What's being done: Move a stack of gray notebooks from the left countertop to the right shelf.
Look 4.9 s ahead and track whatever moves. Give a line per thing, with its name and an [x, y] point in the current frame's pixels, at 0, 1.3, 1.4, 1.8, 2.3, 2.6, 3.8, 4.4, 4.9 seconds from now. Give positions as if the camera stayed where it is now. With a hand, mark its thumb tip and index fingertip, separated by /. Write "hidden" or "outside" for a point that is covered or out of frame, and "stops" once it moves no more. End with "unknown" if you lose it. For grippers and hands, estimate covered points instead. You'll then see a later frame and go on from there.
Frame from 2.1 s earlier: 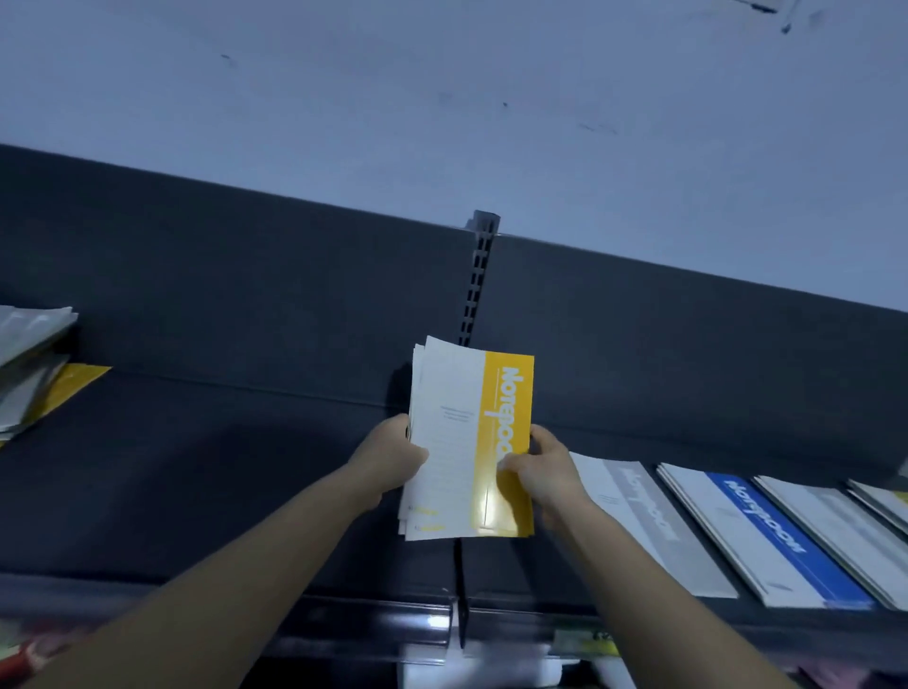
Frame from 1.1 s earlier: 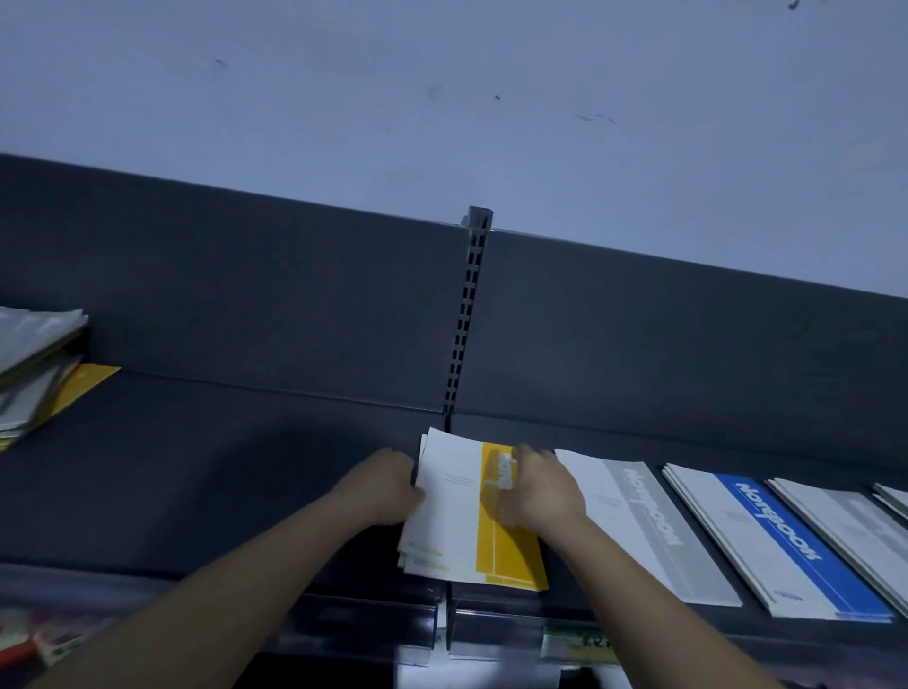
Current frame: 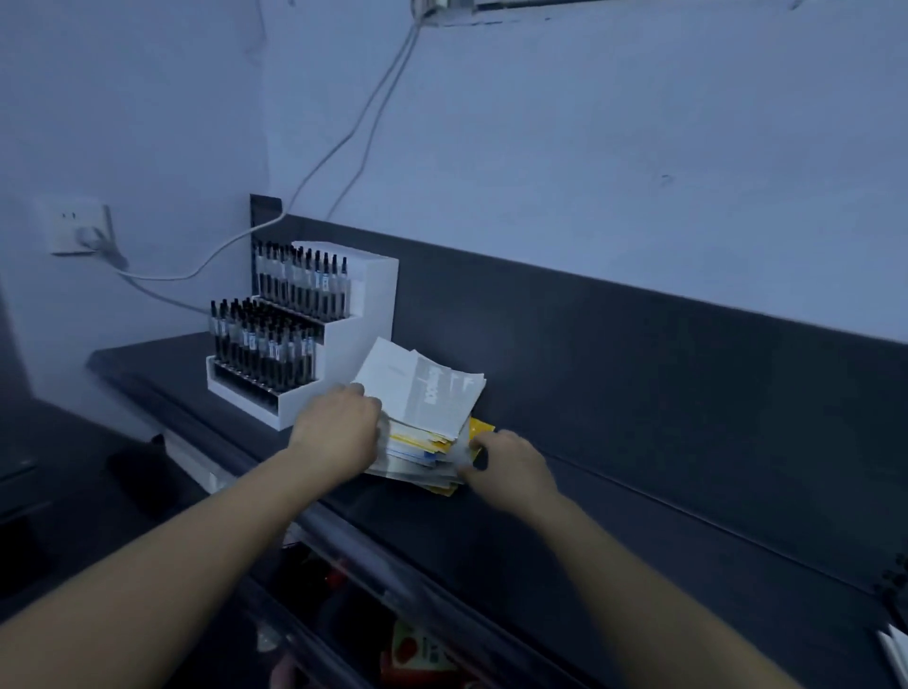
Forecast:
stack of gray-and-white notebooks: [417, 389] [403, 374] [404, 379] [400, 377] [392, 378] [385, 382] [387, 379] [396, 374] [439, 362]
left hand: [374, 423]/[369, 415] [385, 371]/[364, 366] [388, 371]/[368, 372] [382, 374]/[364, 374] [372, 374]/[357, 373] [369, 373]/[350, 370] [358, 358]/[346, 363] [370, 350]/[362, 359] [412, 346]/[413, 346]
right hand: [461, 462]/[472, 455] [457, 397]/[449, 391] [455, 398]/[444, 373] [439, 394]/[434, 366] [447, 399]/[442, 394] [437, 389]/[425, 378] [411, 402]/[433, 407] [439, 395]/[447, 402] [484, 380]/[484, 397]

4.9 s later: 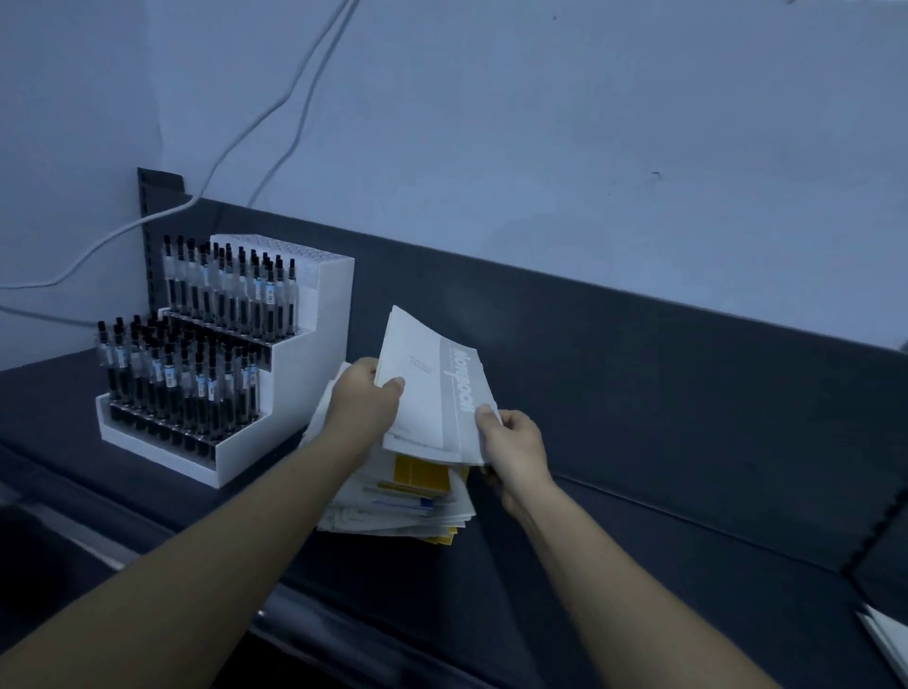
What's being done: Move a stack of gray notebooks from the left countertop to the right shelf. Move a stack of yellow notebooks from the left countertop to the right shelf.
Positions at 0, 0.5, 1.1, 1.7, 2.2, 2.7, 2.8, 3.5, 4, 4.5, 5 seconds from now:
stack of gray-and-white notebooks: [433, 391] [691, 480] outside outside outside outside outside outside outside hidden hidden
left hand: [395, 372]/[394, 370] [618, 448]/[631, 444] outside outside outside outside outside outside outside outside outside/[512, 671]
right hand: [482, 405]/[482, 425] [743, 500]/[736, 501] outside outside outside outside outside outside outside outside [628, 650]/[601, 583]

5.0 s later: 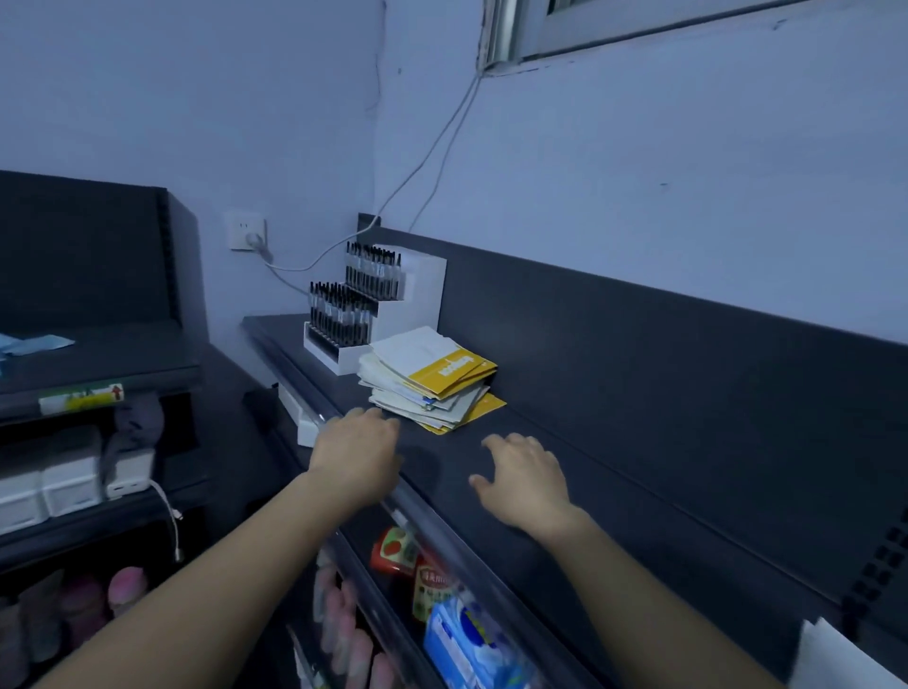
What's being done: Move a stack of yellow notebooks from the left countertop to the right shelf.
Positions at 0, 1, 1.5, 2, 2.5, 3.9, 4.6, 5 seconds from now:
stack of yellow-and-white notebooks: [433, 359] [451, 371] [463, 386] [473, 379] [470, 374] [501, 372] [677, 476] [871, 620]
left hand: [398, 444]/[390, 434] [407, 343]/[395, 343] [425, 350]/[416, 349] [431, 341]/[418, 356] [430, 333]/[423, 341] [447, 343]/[448, 340] [599, 417]/[613, 423] [783, 542]/[806, 545]
right hand: [471, 469]/[484, 443] [430, 367]/[437, 368] [450, 372]/[473, 375] [470, 367]/[479, 376] [469, 357]/[470, 365] [490, 359]/[491, 357] [699, 476]/[687, 478] outside

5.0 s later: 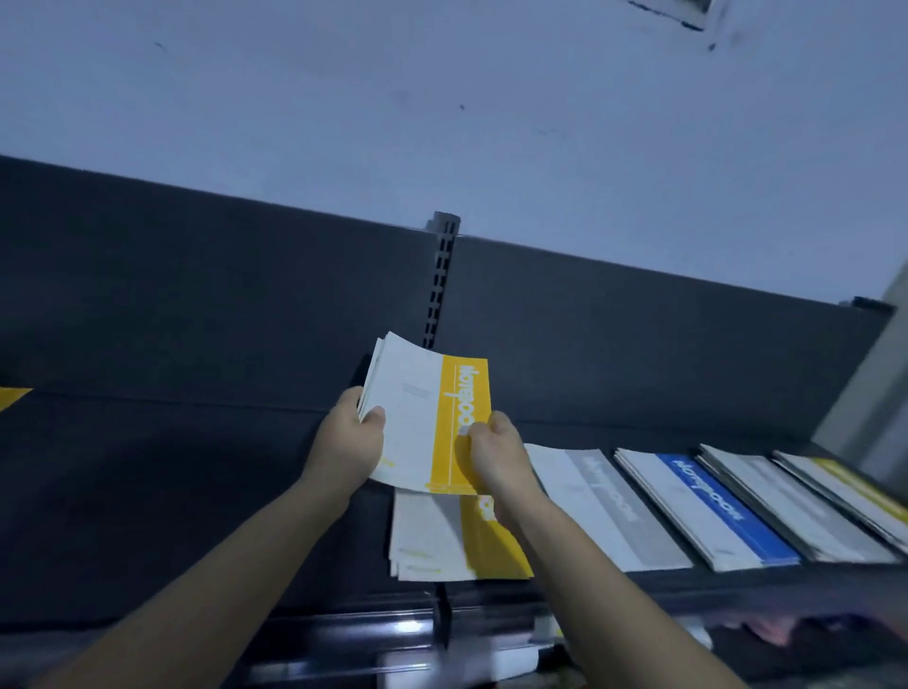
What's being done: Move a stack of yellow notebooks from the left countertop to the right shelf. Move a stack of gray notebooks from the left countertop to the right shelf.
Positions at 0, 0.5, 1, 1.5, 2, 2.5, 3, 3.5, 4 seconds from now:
stack of yellow-and-white notebooks: [424, 418] [511, 434] [479, 465] [454, 504] [447, 493] stops
left hand: [371, 404]/[383, 398] [468, 415]/[471, 407] [441, 455]/[428, 460] [423, 489]/[392, 491] [153, 464]/[132, 447] outside outside outside outside
right hand: [477, 428]/[465, 429] [561, 450]/[545, 437] [526, 460]/[516, 460] [496, 490]/[503, 461] [262, 464]/[278, 432] outside outside outside outside

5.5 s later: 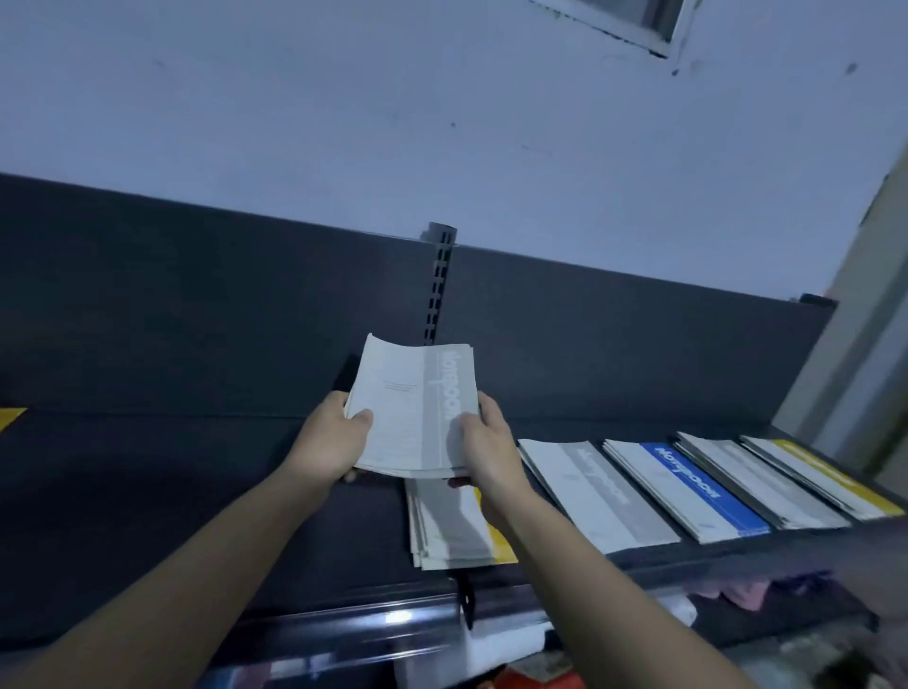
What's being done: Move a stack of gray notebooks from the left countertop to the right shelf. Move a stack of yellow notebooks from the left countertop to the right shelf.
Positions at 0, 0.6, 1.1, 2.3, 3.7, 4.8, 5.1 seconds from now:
stack of gray-and-white notebooks: [414, 409] [557, 440] [576, 489] [573, 466] stops
left hand: [363, 410]/[371, 414] [536, 433]/[527, 443] [581, 485]/[558, 486] [216, 516]/[181, 487] outside outside outside
right hand: [469, 422]/[453, 389] [607, 431]/[605, 429] [625, 469]/[631, 475] [319, 493]/[320, 454] outside outside [75, 433]/[71, 421]

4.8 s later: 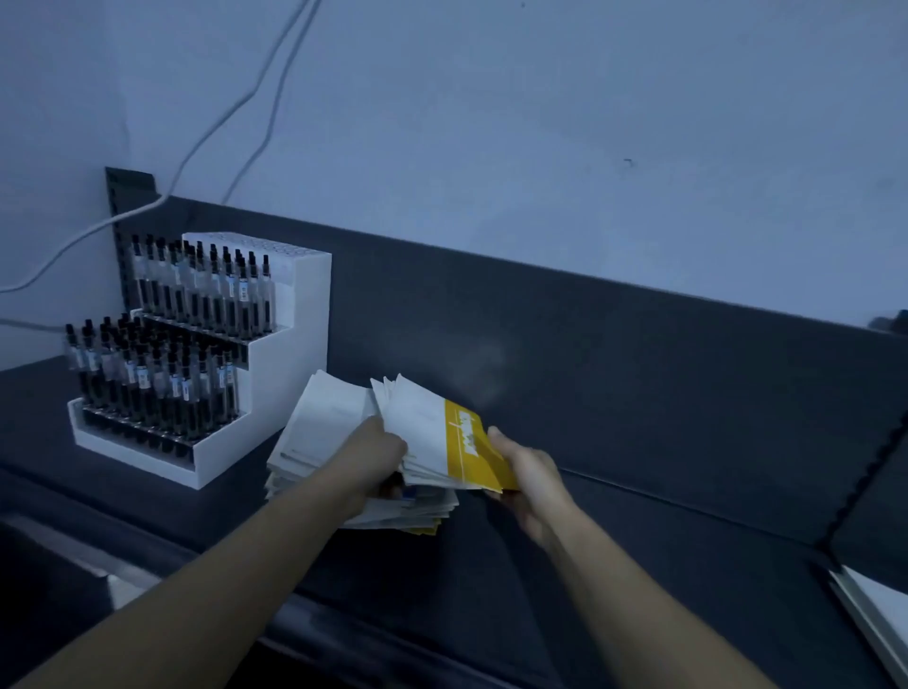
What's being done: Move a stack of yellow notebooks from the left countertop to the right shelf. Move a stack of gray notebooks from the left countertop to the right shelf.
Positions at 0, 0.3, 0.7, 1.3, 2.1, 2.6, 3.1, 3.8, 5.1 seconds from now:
stack of yellow-and-white notebooks: [440, 435] [523, 467] [782, 533] outside outside outside outside outside hidden
left hand: [396, 447]/[408, 436] [472, 473]/[482, 452] [692, 534]/[695, 487] outside outside outside outside outside outside
right hand: [485, 431]/[479, 447] [561, 492]/[560, 481] [807, 561]/[801, 530] outside outside outside outside outside outside

